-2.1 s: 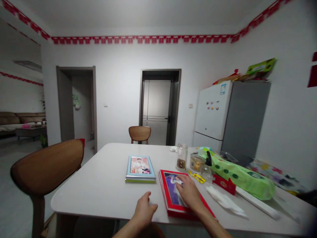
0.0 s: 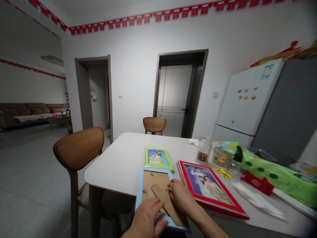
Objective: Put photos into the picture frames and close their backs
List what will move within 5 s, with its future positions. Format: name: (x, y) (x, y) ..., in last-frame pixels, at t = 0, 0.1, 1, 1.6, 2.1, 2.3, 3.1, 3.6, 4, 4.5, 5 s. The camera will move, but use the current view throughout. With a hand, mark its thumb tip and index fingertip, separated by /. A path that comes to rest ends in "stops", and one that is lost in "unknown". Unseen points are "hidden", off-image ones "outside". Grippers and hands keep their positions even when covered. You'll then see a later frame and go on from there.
light blue picture frame: (160, 197) (160, 197) (160, 195) (160, 195) (165, 199) (166, 198) (166, 199) (166, 199) (165, 195) (170, 190) (164, 195)
brown backing board with stand: (160, 195) (161, 195) (161, 195) (161, 195) (161, 195) (165, 198) (156, 184) (127, 180) (124, 182) (120, 183) (120, 183)
pink photo with cream paper insert: (159, 153) (159, 153) (159, 153) (159, 153) (159, 153) (159, 153) (159, 153) (159, 153) (159, 153) (164, 183) (139, 180)
left hand: (162, 218)/(164, 201) (156, 209)/(156, 192) (142, 199)/(141, 181) (142, 198)/(143, 181) (147, 200)/(147, 182) (147, 200)/(146, 183) (143, 180)/(144, 182) (116, 178)/(118, 176) (132, 185)/(132, 174) (174, 214)/(165, 183) (131, 185)/(127, 171)
right hand: (173, 190)/(169, 190) (173, 189)/(169, 191) (148, 186)/(146, 188) (157, 199)/(155, 200) (159, 177)/(157, 177) (162, 184)/(160, 181) (167, 186)/(163, 180) (189, 195)/(185, 189) (184, 197)/(183, 191) (179, 191)/(180, 196) (182, 199)/(183, 190)

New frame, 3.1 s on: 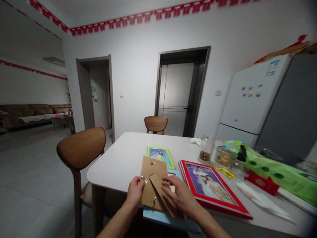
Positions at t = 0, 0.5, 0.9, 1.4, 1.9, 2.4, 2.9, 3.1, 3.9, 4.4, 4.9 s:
light blue picture frame: (167, 202) (167, 202) (167, 196) (172, 190) (166, 195) (165, 196) stops
brown backing board with stand: (157, 184) (129, 181) (125, 183) (122, 184) stops
pink photo with cream paper insert: hidden (167, 194) (167, 194) (166, 184) (140, 181) (141, 187) (143, 171) (157, 178) (166, 192) (163, 192) (163, 192)
left hand: (145, 180)/(145, 182) (118, 178)/(120, 176) (134, 185)/(134, 175) (176, 215)/(166, 184) (133, 185)/(129, 171) (135, 210)/(142, 189) (137, 175)/(140, 172) (148, 181)/(152, 177) (163, 232)/(159, 200) (156, 228)/(159, 200) (158, 227)/(160, 201)
right hand: (168, 186)/(164, 180) (191, 195)/(187, 189) (186, 198)/(185, 192) (181, 191)/(182, 196) (184, 199)/(185, 190) (186, 204)/(187, 196) (162, 186)/(161, 181) (168, 179)/(166, 173) (175, 183)/(174, 177) (172, 184)/(172, 178) (170, 185)/(170, 186)

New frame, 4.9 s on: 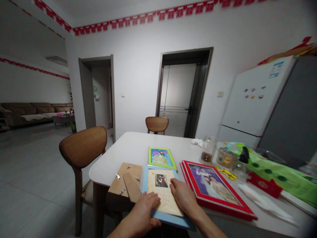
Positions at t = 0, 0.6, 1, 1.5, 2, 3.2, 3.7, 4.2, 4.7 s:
light blue picture frame: (166, 194) (166, 194) (166, 194) (164, 192) (163, 191) (163, 191) (161, 190) stops
brown backing board with stand: (127, 180) (128, 180) (136, 173) (165, 191) (165, 190) (163, 190) (158, 190) stops
left hand: (160, 226)/(162, 200) (118, 194)/(125, 180) (128, 184)/(136, 176) (164, 207)/(169, 199) (163, 229)/(163, 205) (157, 218)/(156, 207) (157, 219)/(156, 205) (156, 219)/(154, 210) (155, 218)/(154, 207)
right hand: (172, 184)/(171, 185) (150, 189)/(148, 185) (145, 183)/(145, 175) (179, 209)/(177, 203) (174, 201)/(171, 194) (172, 182)/(171, 185) (165, 185)/(162, 186) (150, 188)/(151, 195) (162, 206)/(157, 208)

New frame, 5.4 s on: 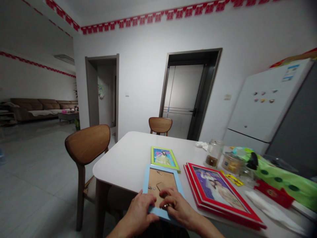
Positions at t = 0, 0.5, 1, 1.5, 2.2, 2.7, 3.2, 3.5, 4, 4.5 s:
light blue picture frame: (164, 191) (165, 198) (165, 197) (168, 173) (222, 183) (219, 187) stops
lime green picture frame: (164, 159) (164, 159) (164, 159) (164, 159) (164, 159) (164, 159) (164, 170) (164, 183) (159, 178) (161, 186)
brown backing board with stand: hidden hidden hidden hidden hidden hidden hidden hidden (160, 175) (161, 184)
pink photo with cream paper insert: hidden hidden hidden (169, 171) (222, 182) (218, 186) stops
blue photo with cream paper insert: (164, 158) (164, 158) (164, 158) (164, 158) (164, 158) (164, 158) (164, 169) (164, 181) hidden hidden
left hand: (157, 218)/(156, 208) (157, 230)/(158, 210) (165, 223)/(167, 213) (168, 176)/(166, 170) (208, 197)/(201, 181) (173, 187)/(170, 176) (166, 198)/(163, 178) (175, 214)/(175, 193) (154, 179)/(146, 165) (151, 206)/(143, 182)
right hand: (169, 209)/(160, 211) (161, 176)/(160, 177) (160, 171)/(161, 176) (177, 181)/(171, 180) unknown

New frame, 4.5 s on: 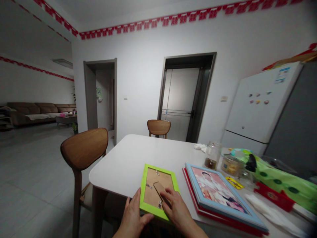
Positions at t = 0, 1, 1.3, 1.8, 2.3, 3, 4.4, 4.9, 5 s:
brown backing board with stand: (159, 190) (160, 190) (160, 190) (160, 190) (160, 190) (161, 192) (134, 178) (127, 180) (127, 180)
left hand: (149, 214)/(141, 189) (151, 217)/(151, 197) (153, 218)/(152, 206) (152, 220)/(152, 202) (151, 220)/(152, 201) (151, 220)/(150, 197) (124, 180)/(123, 178) (117, 180)/(117, 179) (115, 181)/(116, 179)
right hand: (164, 202)/(159, 195) (158, 199)/(157, 201) (152, 185)/(151, 185) (155, 176)/(155, 177) (155, 178)/(152, 173) (172, 186)/(168, 186) (166, 187)/(165, 182) (175, 195)/(176, 184) (177, 195)/(176, 183)

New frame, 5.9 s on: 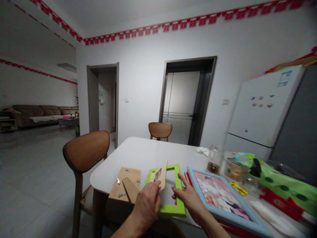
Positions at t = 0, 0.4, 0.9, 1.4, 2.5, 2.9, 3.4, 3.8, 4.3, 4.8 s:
lime green picture frame: (165, 188) (165, 196) (164, 196) (164, 196) (163, 196) (162, 195) (162, 195) (163, 195) (164, 209) (164, 209)
blue photo with cream paper insert: (159, 177) (141, 187) (141, 189) (142, 190) (141, 187) (141, 180) (144, 184) (145, 179) (165, 177) (172, 194)
left hand: (156, 194)/(161, 182) (129, 195)/(129, 182) (127, 200)/(127, 187) (135, 214)/(142, 196) (136, 201)/(144, 193) (135, 187)/(141, 184) (138, 193)/(145, 189) (137, 183)/(143, 179) (151, 182)/(153, 180) (157, 207)/(157, 194)
right hand: (174, 186)/(179, 174) (181, 199)/(179, 187) (179, 202)/(177, 192) (179, 203)/(176, 193) (179, 202)/(177, 192) (175, 204)/(173, 193) (176, 204)/(173, 194) (175, 202)/(173, 192) (172, 181)/(168, 177) (175, 182)/(175, 178)

